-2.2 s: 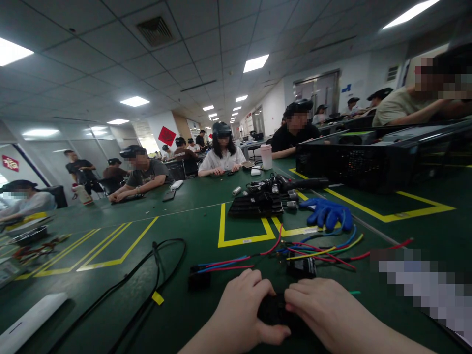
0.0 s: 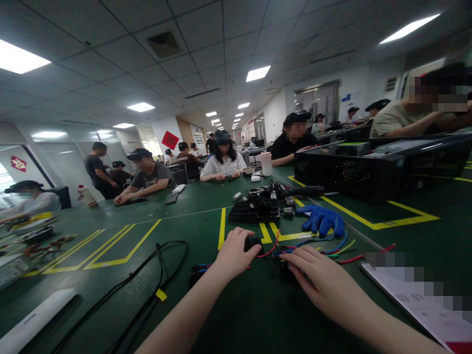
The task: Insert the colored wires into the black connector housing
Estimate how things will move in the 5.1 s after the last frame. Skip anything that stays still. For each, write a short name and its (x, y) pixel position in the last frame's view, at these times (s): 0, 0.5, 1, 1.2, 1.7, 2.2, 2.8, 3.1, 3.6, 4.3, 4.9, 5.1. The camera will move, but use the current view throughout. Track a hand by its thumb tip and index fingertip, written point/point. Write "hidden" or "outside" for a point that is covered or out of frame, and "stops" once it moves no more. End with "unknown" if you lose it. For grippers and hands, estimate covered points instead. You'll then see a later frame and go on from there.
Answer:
black connector housing with red and blue wires: (198, 275) (198, 275) (197, 275) (204, 283) (246, 313) (262, 308) stops
right hand: (294, 264)/(279, 258) (291, 270)/(276, 265) (242, 276)/(233, 260) (235, 279)/(232, 276) (307, 304)/(289, 298) (281, 287)/(277, 296) (283, 294)/(282, 301) (284, 291)/(282, 296) (286, 287)/(285, 295) (285, 281)/(287, 291) stops

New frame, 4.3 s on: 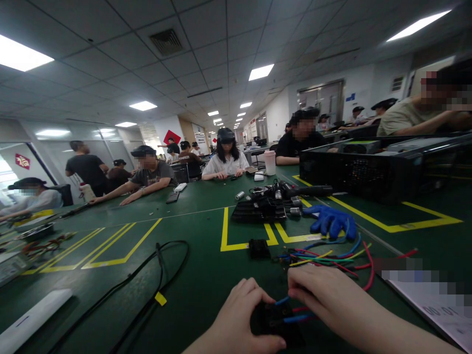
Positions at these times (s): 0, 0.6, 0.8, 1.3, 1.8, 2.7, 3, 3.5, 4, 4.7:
right hand: (295, 289)/(297, 300) (296, 292)/(301, 303) (294, 289)/(300, 301) (291, 289)/(301, 304) (291, 291)/(298, 302) (293, 294)/(301, 307) (293, 296)/(301, 309) (294, 297)/(301, 310) (294, 296)/(300, 309) (294, 294)/(294, 304)

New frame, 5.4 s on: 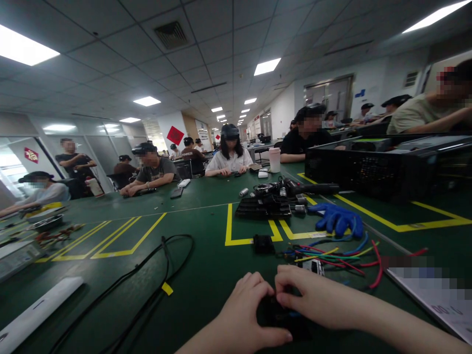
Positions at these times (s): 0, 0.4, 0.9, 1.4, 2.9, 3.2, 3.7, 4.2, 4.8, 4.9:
right hand: (283, 295)/(285, 304) (288, 298)/(287, 303) (287, 301)/(289, 304) (289, 302)/(289, 304) (285, 309)/(289, 306) (285, 311)/(289, 307) (283, 309)/(290, 307) (288, 304)/(289, 309) (285, 304)/(286, 308) (285, 299)/(288, 302)

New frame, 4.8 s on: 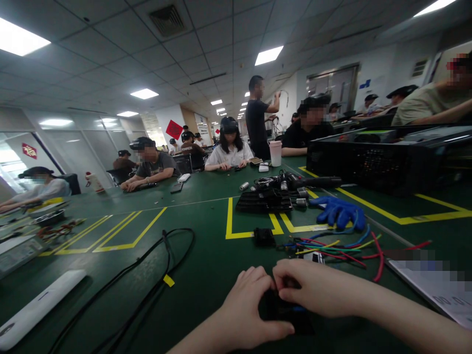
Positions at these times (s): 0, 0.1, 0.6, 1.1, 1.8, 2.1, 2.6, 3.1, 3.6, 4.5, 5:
black connector housing with red and blue wires: (275, 306) (276, 307) (281, 305) (277, 302) (274, 298) (272, 298) (273, 298) (270, 298) (274, 298) stops
left hand: (293, 337)/(280, 299) (293, 336)/(281, 298) (291, 338)/(283, 299) (290, 333)/(280, 294) (281, 321)/(278, 291) (283, 321)/(278, 291) stops
right hand: (287, 295)/(287, 299) (286, 290)/(290, 293) (291, 238)/(278, 242) (290, 265)/(287, 275) (301, 284)/(299, 292) (309, 297)/(297, 296) (310, 301)/(293, 303) (294, 299)/(282, 304) (309, 294)/(296, 290) (318, 290)/(308, 295) (317, 286)/(303, 291)

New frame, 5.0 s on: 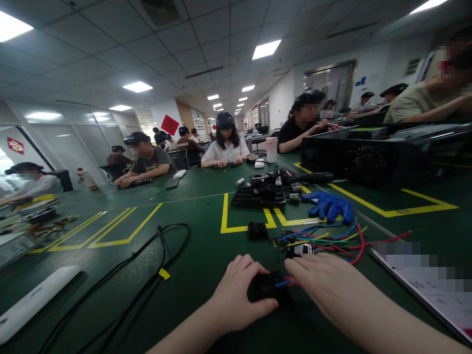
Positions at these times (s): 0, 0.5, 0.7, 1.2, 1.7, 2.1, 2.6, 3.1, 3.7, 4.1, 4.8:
right hand: (305, 276)/(292, 280) (306, 277)/(292, 280) (303, 277)/(292, 281) (302, 278)/(295, 285) (301, 276)/(295, 285) (299, 278)/(295, 286) (297, 280)/(294, 285) (297, 278)/(295, 284) (297, 279)/(293, 285) (299, 279)/(292, 284) (297, 281)/(292, 289)

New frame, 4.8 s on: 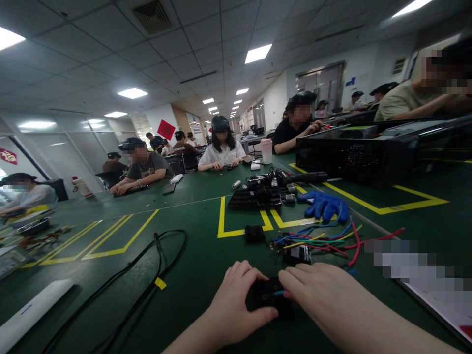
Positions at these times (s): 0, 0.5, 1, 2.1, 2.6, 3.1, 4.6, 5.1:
right hand: (294, 284)/(289, 293) (294, 288)/(288, 293) (293, 288)/(287, 294) (292, 292)/(285, 293) (293, 293)/(285, 295) (290, 289)/(286, 294) (283, 296)/(274, 297) (290, 291)/(281, 295)

